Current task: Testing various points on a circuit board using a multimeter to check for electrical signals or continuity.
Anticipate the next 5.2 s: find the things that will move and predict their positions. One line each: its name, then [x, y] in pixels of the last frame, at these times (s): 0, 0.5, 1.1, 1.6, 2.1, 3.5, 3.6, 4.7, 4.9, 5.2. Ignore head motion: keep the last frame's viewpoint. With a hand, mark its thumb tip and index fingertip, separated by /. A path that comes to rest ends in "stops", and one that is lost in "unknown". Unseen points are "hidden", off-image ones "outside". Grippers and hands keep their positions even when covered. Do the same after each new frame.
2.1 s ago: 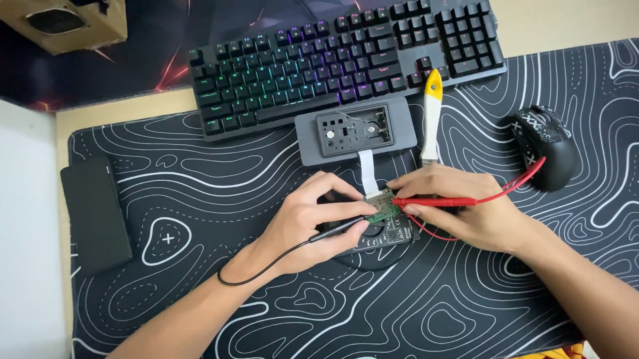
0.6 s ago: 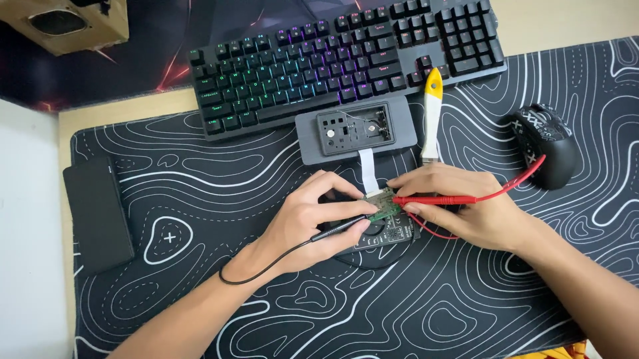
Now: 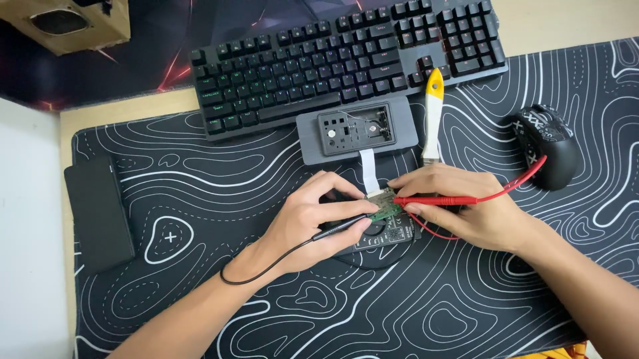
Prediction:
right hand: [413, 212]/[398, 197] [412, 211]/[398, 198] [414, 209]/[400, 195] [415, 208]/[402, 194] [416, 208]/[401, 194] [416, 208]/[403, 193] [415, 206]/[401, 190] [415, 199]/[403, 190] stops

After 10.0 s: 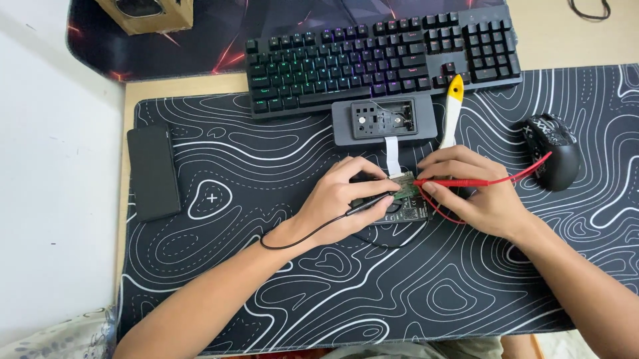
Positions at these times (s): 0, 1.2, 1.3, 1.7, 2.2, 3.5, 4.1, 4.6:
red multimeter probe: [451, 182] [443, 192] [441, 191] [447, 187] [538, 130] [450, 188] stops
right hand: [424, 185]/[420, 178] [416, 192]/[413, 184] [415, 191]/[411, 183] [419, 187]/[415, 180] [507, 120]/[507, 121] [426, 191]/[420, 180] stops

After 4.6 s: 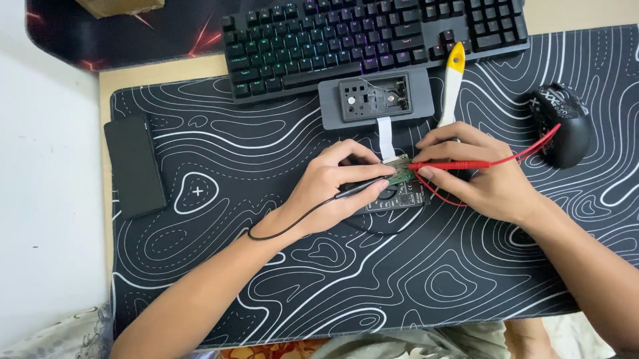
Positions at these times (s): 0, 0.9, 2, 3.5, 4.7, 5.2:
red multimeter probe: [449, 165] [449, 167] [448, 169] [441, 168] stops
right hand: [425, 171]/[415, 160] [423, 171]/[415, 159] [422, 176]/[412, 160] [415, 174]/[405, 158] stops

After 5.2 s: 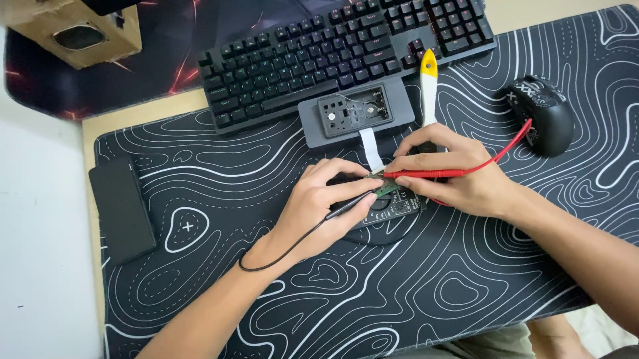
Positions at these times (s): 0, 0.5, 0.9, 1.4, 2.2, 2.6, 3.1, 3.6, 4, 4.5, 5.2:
red multimeter probe: [423, 174] [425, 173] [422, 174] [435, 172] [437, 168] [435, 166] [435, 173] stops
right hand: [400, 179]/[387, 166] [403, 180]/[388, 166] [399, 182]/[384, 167] [411, 182]/[398, 167] [414, 178]/[399, 166] [412, 177]/[399, 166] [411, 181]/[399, 168] [409, 186]/[394, 168] [410, 185]/[397, 171] [409, 182]/[397, 169] [406, 181]/[395, 169]

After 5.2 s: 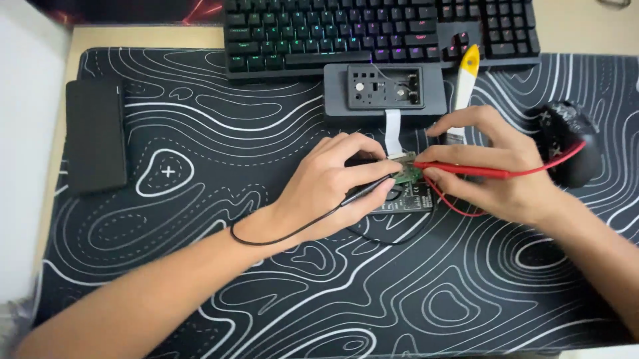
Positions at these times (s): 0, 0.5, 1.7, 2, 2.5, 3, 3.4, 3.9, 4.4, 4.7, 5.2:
red multimeter probe: [461, 170] [468, 175] [391, 253] [403, 261] [475, 192] [474, 166] [476, 165] stops
black multimeter probe: [366, 190] [375, 196] [274, 300] [279, 304] [368, 216] [379, 191] [377, 188] [374, 182] stops
small green circuit board: [406, 169] [413, 166] [303, 244] [320, 245] [409, 178] [417, 162] stops
left hand: [390, 180]/[400, 169] [399, 180]/[407, 169] [292, 267]/[299, 245] [301, 268]/[316, 246] [395, 197]/[406, 180] [402, 176]/[415, 163] [400, 177]/[415, 161] [399, 177]/[411, 165] [399, 180]/[406, 167] stops
right hand: [429, 172]/[419, 156] [436, 169]/[429, 155] [337, 242]/[324, 225] [358, 250]/[341, 228] [441, 192]/[423, 170] [440, 170]/[427, 151] [441, 170]/[428, 152] [442, 165]/[428, 151] [440, 166]/[430, 157] stops

